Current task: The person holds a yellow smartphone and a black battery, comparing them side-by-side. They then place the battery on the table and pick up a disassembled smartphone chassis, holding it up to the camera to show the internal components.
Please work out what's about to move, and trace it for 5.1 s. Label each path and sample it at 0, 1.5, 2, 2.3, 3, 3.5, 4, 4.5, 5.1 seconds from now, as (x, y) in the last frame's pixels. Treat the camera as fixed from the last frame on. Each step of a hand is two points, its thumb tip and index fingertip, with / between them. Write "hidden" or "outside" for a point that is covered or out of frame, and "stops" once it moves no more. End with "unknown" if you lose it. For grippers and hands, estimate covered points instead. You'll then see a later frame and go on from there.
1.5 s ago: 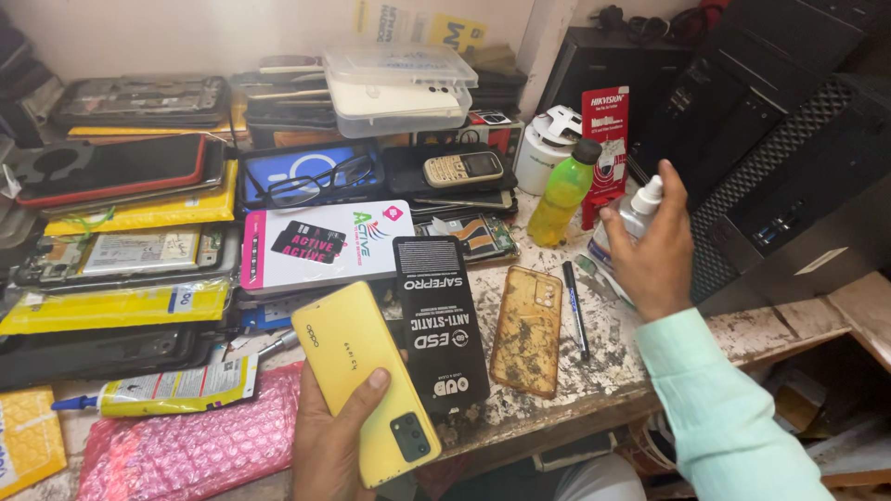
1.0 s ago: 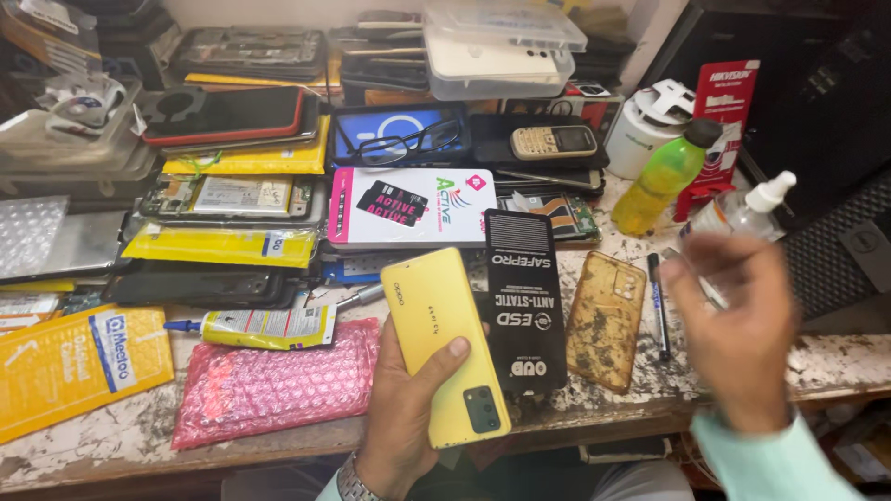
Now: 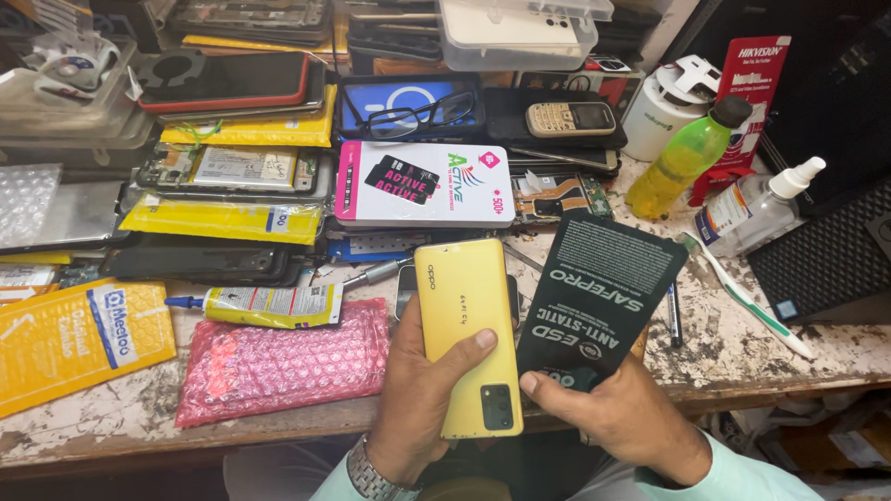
yellow smartphone body: (468, 338) (438, 316) (448, 317) (462, 336) (491, 360) (501, 369) (496, 362) (501, 365) (500, 368)
yellow phone back cover: (468, 338) (438, 316) (448, 317) (462, 336) (491, 360) (501, 369) (496, 362) (501, 365) (500, 368)
black SafePro anti-static sheet: (599, 306) (497, 453) (658, 322) (674, 276) (691, 340) (689, 359) (711, 367) (708, 409) (702, 370)
left hand: (489, 333)/(474, 290) (455, 297)/(426, 266) (460, 308)/(440, 272) (460, 320)/(459, 276) (491, 343)/(486, 311) (500, 351)/(498, 315) (499, 347)/(495, 311) (503, 350)/(500, 314) (506, 355)/(500, 315)
right hand: (533, 385)/(526, 367) (507, 460)/(508, 439) (571, 377)/(581, 381) (616, 332)/(630, 335) (573, 399)/(582, 389) (570, 410)/(578, 394) (580, 413)/(592, 396) (586, 418)/(609, 384) (571, 410)/(585, 390)

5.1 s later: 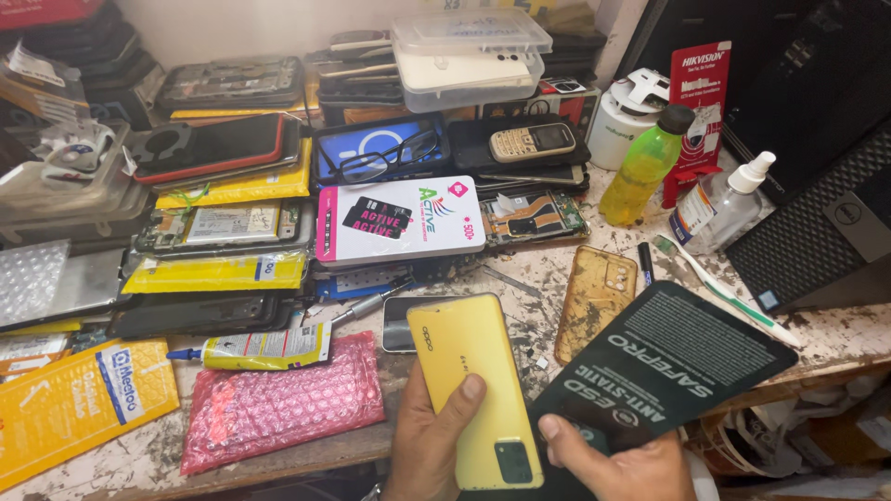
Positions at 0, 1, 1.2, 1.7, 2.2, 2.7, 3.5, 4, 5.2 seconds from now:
yellow smartphone body: (475, 391) (480, 414) (484, 417) (484, 419) (482, 422) (483, 421) (489, 430) (488, 436) (476, 442)
yellow phone back cover: (475, 391) (480, 414) (484, 417) (484, 419) (482, 422) (483, 421) (489, 430) (488, 436) (476, 442)
black SafePro anti-static sheet: (660, 373) (650, 349) (672, 364) (699, 379) (686, 390) (681, 392) (673, 397) (677, 417) (640, 342)
left hand: (477, 378)/(473, 339) (486, 387)/(441, 348) (493, 397)/(448, 359) (476, 378)/(434, 345) (479, 381)/(437, 348) (479, 382)/(438, 349) (493, 397)/(447, 367) (492, 407)/(445, 380) (490, 415)/(453, 356)
right hand: (551, 425)/(562, 404) (542, 410)/(554, 373) (548, 408)/(570, 375) (570, 428)/(575, 417) (555, 434)/(569, 399) (552, 436)/(562, 409) (545, 428)/(563, 393) (537, 421)/(543, 420) (521, 406)/(529, 385)

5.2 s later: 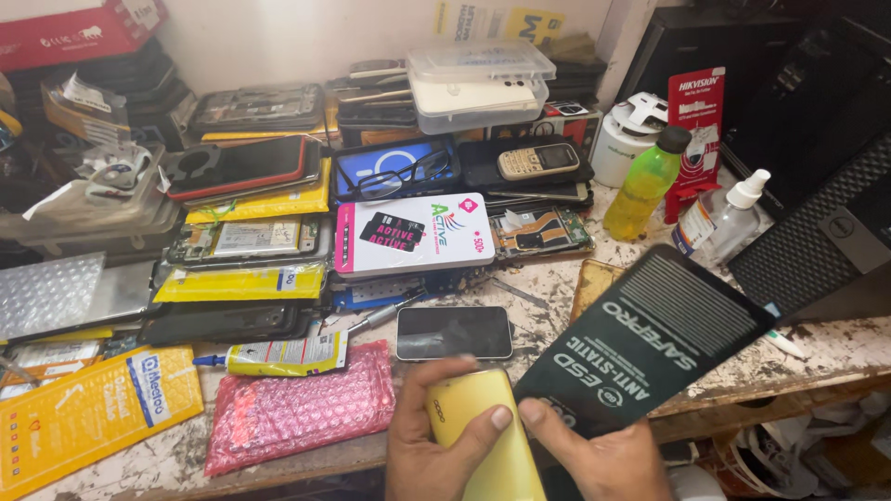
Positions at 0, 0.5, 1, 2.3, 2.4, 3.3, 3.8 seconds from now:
yellow smartphone body: (486, 441) (500, 452) (502, 452) (500, 457) (499, 457) (506, 459) (492, 454)
yellow phone back cover: (486, 441) (500, 452) (502, 452) (500, 457) (499, 457) (506, 459) (492, 454)
black SafePro anti-static sheet: (642, 348) (679, 395) (647, 416) (641, 367) (633, 372) (627, 376) (580, 333)
left hand: (499, 415)/(464, 359) (522, 430)/(506, 385) (516, 438)/(500, 396) (506, 422)/(492, 388) (505, 420)/(490, 387) (521, 432)/(500, 395) (506, 425)/(492, 391)
right hand: (529, 409)/(536, 390) (549, 426)/(554, 401) (539, 417)/(548, 400) (544, 437)/(553, 417) (547, 438)/(556, 416) (540, 420)/(554, 387) (524, 405)/(524, 387)

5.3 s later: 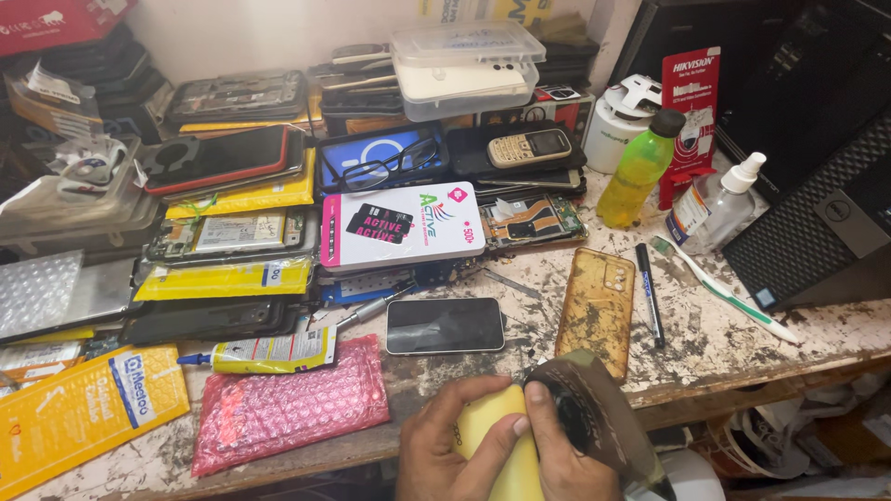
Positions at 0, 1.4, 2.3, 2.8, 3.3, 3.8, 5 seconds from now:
yellow smartphone body: (500, 451) (495, 453) (499, 455) (503, 457) (496, 458) (491, 456) (469, 457)
yellow phone back cover: (500, 451) (495, 453) (499, 455) (503, 457) (496, 458) (491, 456) (469, 457)
black SafePro anti-static sheet: (596, 417) (668, 369) (652, 381) (630, 388) (582, 391) (547, 377) (544, 320)
left hand: (516, 422)/(502, 387) (501, 407)/(496, 383) (504, 412)/(498, 388) (511, 420)/(500, 396) (505, 422)/(497, 395) (504, 420)/(495, 393) (395, 381)/(475, 373)
right hand: (536, 389)/(544, 375) (560, 415)/(571, 391) (548, 422)/(563, 405) (541, 401)/(553, 382) (527, 395)/(534, 370) (525, 401)/(511, 367) (502, 387)/(500, 388)

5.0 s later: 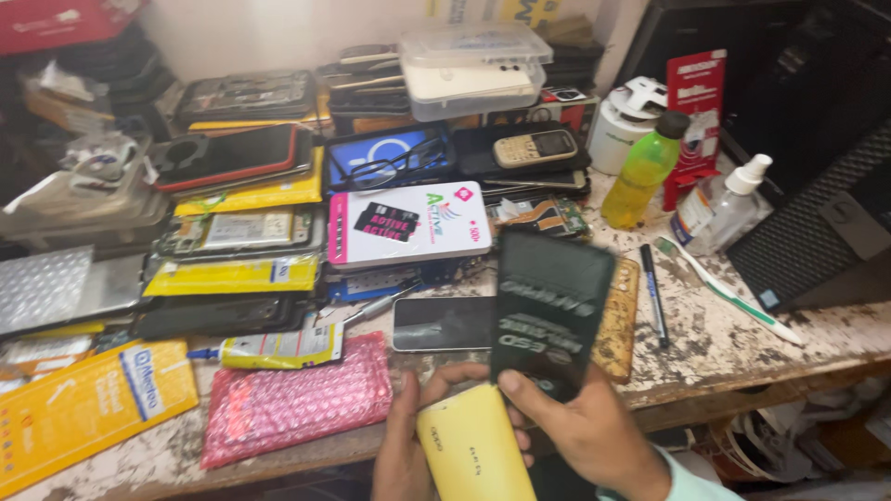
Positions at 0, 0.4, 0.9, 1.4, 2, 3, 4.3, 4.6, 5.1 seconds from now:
yellow smartphone body: (475, 452) (479, 470) (482, 474) (478, 477) (480, 483) (475, 474) (447, 405) (448, 405) (439, 394)
yellow phone back cover: (475, 452) (479, 470) (482, 474) (478, 477) (480, 483) (475, 474) (450, 407) (450, 406) (441, 394)
black SafePro anti-static sheet: (550, 317) (574, 333) (564, 371) (549, 345) (575, 359) (540, 337) (572, 290) stops
left hand: (401, 377)/(480, 370) (425, 379)/(498, 407) (435, 383)/(503, 417) (434, 385)/(495, 420) (448, 390)/(501, 426) (434, 387)/(486, 418) (353, 325)/(428, 341) (357, 322)/(420, 339) (337, 308)/(396, 316)
right hand: (508, 383)/(505, 385) (527, 406)/(533, 365) (525, 419)/(515, 392) (548, 417)/(528, 379) (534, 427)/(527, 403) (518, 411)/(511, 391) (512, 437)/(508, 389) (501, 429)/(507, 404) (484, 462)/(475, 435)

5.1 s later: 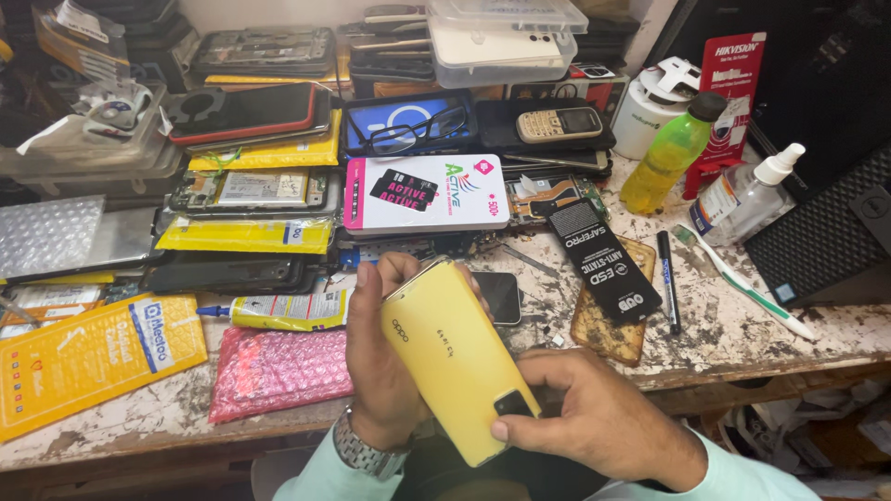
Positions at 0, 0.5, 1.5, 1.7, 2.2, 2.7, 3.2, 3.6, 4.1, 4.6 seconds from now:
yellow smartphone body: (461, 362) (455, 370) (492, 387) (500, 385) (499, 393) (493, 393) (448, 367) (355, 371) (193, 440) (354, 401)
yellow phone back cover: (461, 363) (457, 371) (497, 390) (504, 389) (513, 398) (522, 403) (557, 399) (597, 283) (475, 347) (511, 329)
left hand: (362, 269)/(420, 282) (313, 287)/(422, 281) (357, 313)/(450, 293) (373, 328)/(462, 298) (394, 361)/(468, 304) (420, 398)/(464, 315) (329, 320)/(423, 296) (186, 328)/(302, 299) outside/(148, 357) (266, 349)/(411, 345)
right hand: (500, 433)/(490, 406) (498, 401)/(491, 392) (510, 365)/(496, 354) (509, 335)/(497, 333) (516, 346)/(504, 344) (517, 352)/(510, 355) (568, 349)/(563, 341) (631, 279)/(614, 257) (478, 399)/(455, 363) (492, 395)/(473, 378)

